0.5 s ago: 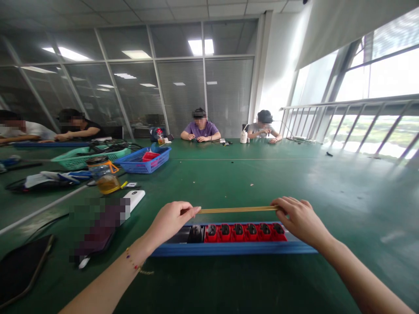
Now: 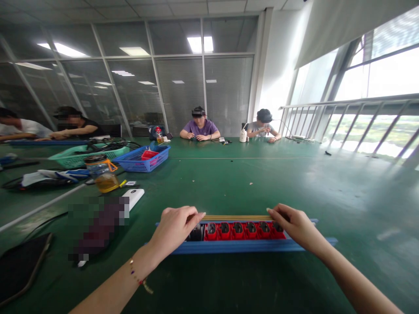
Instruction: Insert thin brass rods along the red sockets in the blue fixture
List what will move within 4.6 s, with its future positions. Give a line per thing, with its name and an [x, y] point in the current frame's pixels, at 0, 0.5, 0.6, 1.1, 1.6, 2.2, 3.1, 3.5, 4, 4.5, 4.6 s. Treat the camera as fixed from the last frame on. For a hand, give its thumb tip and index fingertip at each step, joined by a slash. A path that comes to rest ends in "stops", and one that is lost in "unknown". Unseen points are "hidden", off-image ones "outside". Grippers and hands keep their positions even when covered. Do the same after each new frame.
thin brass rod: [234, 216] [233, 221] [233, 222] [233, 221] [233, 221] [233, 221] [229, 222] [235, 219] [231, 200] [227, 208] [226, 209]
thin brass rod: [234, 218] [233, 223] [233, 224] [233, 223] [233, 224] [232, 223] [227, 223] [227, 223] [227, 223] [225, 222] [226, 218]
thin brass rod: [234, 220] [233, 225] [233, 225] [233, 226] [233, 226] [232, 226] [227, 228] stops
left hand: [203, 214]/[196, 225] [195, 219]/[193, 223] [194, 218]/[192, 221] [194, 220]/[194, 223] [194, 219]/[194, 223] [192, 221]/[192, 227] [206, 221]/[204, 226] [204, 213]/[203, 218] [191, 192]/[191, 194] [194, 206]/[197, 209] [194, 206]/[197, 208]
right hand: [271, 213]/[276, 223] [275, 217]/[277, 222] [274, 217]/[276, 222] [275, 218]/[276, 223] [275, 218]/[274, 221] [276, 219]/[272, 223] [252, 221]/[249, 222] [254, 223]/[247, 219] [260, 219]/[254, 216] [259, 217]/[259, 224] [263, 212]/[261, 218]

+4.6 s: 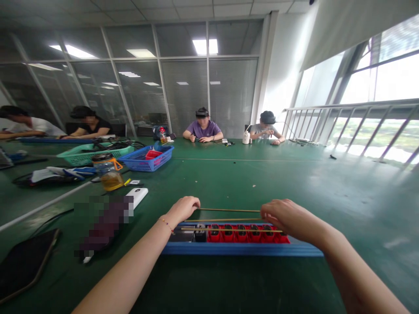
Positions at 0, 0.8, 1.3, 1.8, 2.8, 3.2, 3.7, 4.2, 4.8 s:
thin brass rod: [229, 210] [224, 210] [224, 210] [224, 210] [224, 210] [225, 208] [226, 208] [227, 209] [229, 199]
thin brass rod: [230, 220] [224, 210] [223, 211] [225, 211] [225, 211] [225, 210] [226, 210] [227, 210] [229, 200]
thin brass rod: [230, 230] [231, 230] [239, 223] [238, 214] [227, 216] [225, 210] [226, 212] [227, 212] [229, 201]
left hand: [197, 206]/[200, 209] [197, 234]/[195, 232] [188, 213]/[192, 216] [190, 198]/[192, 200] [181, 210]/[184, 212] [190, 209]/[192, 208] [182, 208]/[186, 210] [188, 211]/[194, 206] [191, 204]/[195, 204]
right hand: [268, 215]/[266, 221] [248, 211]/[246, 212] [250, 210]/[249, 211] [261, 207]/[263, 218] [261, 216]/[257, 208] [258, 213]/[252, 207] [274, 209]/[268, 211] [268, 214]/[256, 206] [267, 203]/[263, 205]

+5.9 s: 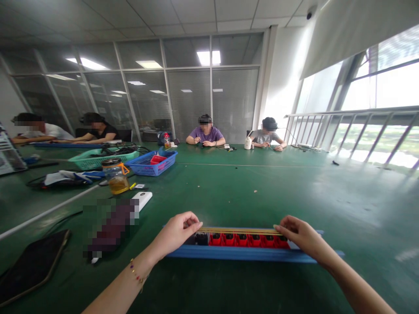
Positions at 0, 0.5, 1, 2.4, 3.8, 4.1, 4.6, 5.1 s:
thin brass rod: [238, 229] [240, 229] [237, 229] [233, 212] [225, 214] stops
thin brass rod: [238, 230] [240, 231] [237, 231] [231, 230] [223, 215] [226, 215] stops
thin brass rod: [238, 233] [240, 234] [237, 233] [232, 234] [236, 230] [229, 211] [227, 216] [227, 215]
left hand: [202, 223]/[200, 227] [204, 225]/[204, 228] [204, 224]/[204, 226] [201, 210]/[202, 211] [193, 223]/[194, 229] [187, 204]/[187, 207] [195, 213]/[196, 216] [186, 208]/[189, 209]
right hand: [276, 228]/[282, 233] [277, 228]/[277, 232] [273, 225]/[272, 227] [258, 229]/[252, 232] [243, 216]/[237, 214] [259, 205]/[253, 206] [263, 221]/[257, 214] [268, 212]/[261, 212]

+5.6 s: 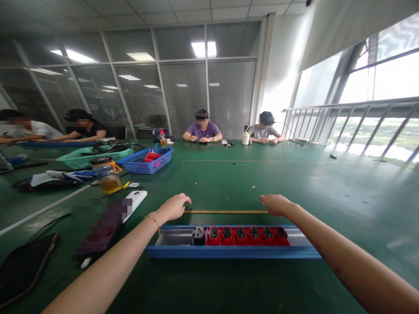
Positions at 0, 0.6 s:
right hand: [269, 210]/[261, 206] [262, 212]/[259, 214]

